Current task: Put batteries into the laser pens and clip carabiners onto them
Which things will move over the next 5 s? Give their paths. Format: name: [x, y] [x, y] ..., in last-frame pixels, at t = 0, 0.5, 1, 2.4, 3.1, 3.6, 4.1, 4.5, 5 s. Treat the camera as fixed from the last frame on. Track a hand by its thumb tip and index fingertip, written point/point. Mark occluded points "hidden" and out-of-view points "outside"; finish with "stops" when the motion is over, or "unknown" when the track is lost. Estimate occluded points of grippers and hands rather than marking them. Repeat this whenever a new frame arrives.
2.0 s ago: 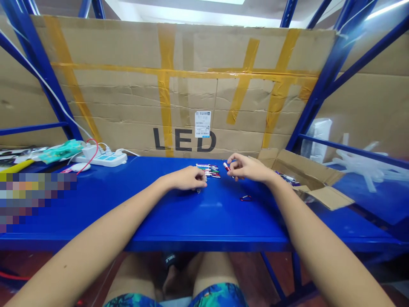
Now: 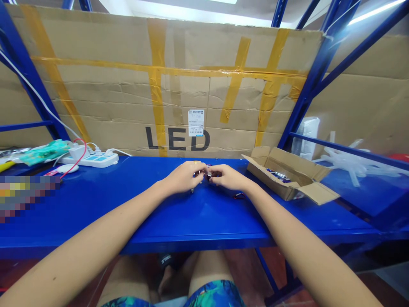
small silver button battery: [201, 182] [201, 182] [201, 182] [205, 173] hidden hidden hidden hidden hidden
small silver button battery: [192, 190] [192, 190] [192, 190] hidden [202, 169] [204, 170] [205, 170] hidden hidden
left hand: [202, 173]/[208, 175] [196, 182]/[199, 184] [203, 172]/[207, 172] [204, 174]/[209, 173] [203, 169]/[203, 171] [204, 172]/[204, 173] [208, 173]/[208, 174] stops
right hand: [213, 180]/[206, 180] [215, 180]/[207, 180] [211, 181]/[208, 182] [211, 180]/[209, 180] [212, 177]/[206, 178] [208, 173]/[211, 170] [210, 172]/[210, 177] [208, 174]/[213, 173] [209, 170]/[214, 180]

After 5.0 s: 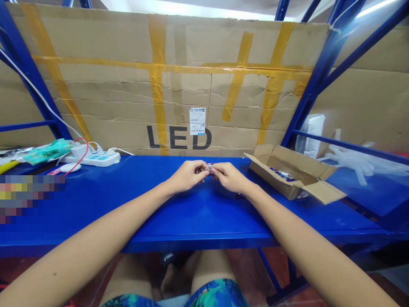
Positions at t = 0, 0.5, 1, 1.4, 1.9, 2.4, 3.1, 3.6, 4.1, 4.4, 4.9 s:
red laser pen: [212, 171] [214, 171] [212, 171] [211, 172] [208, 169] [195, 155] [205, 174] [204, 170] [205, 167] [207, 168] [199, 166]
pen end cap with red carabiner: [240, 195] [240, 195] [240, 195] [240, 195] [240, 195] [240, 195] [223, 187] [215, 173] [214, 167] stops
left hand: [209, 174]/[209, 176] [207, 172]/[207, 174] [209, 173]/[208, 175] [209, 174]/[210, 177] [211, 171]/[210, 168] [199, 158]/[202, 155] [210, 180]/[211, 178] [210, 172]/[204, 177] [208, 170]/[208, 167] [207, 173]/[209, 174] [200, 167]/[200, 164]
right hand: [211, 169]/[216, 179] [211, 174]/[213, 171] [211, 171]/[215, 179] [210, 170]/[214, 179] [209, 166]/[211, 177] [224, 183]/[241, 188] [227, 192]/[226, 190] [212, 170]/[216, 172] [213, 170]/[217, 171] [212, 172]/[214, 174] [216, 165]/[215, 166]

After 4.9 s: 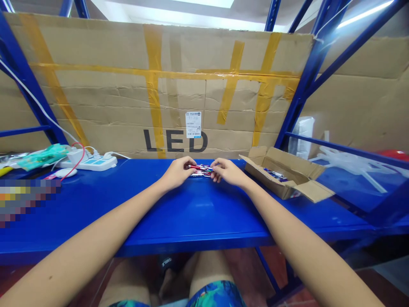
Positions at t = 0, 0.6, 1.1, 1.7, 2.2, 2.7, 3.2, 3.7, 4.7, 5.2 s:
red laser pen: [196, 168] [206, 170] stops
left hand: [196, 169]/[196, 167] [186, 147]/[199, 156] [183, 147]/[198, 158] [184, 148]/[198, 160] [184, 149]/[199, 162] [185, 149]/[199, 161] [184, 149]/[199, 162] [184, 149]/[199, 162] [178, 145]/[197, 156] [181, 146]/[198, 159]

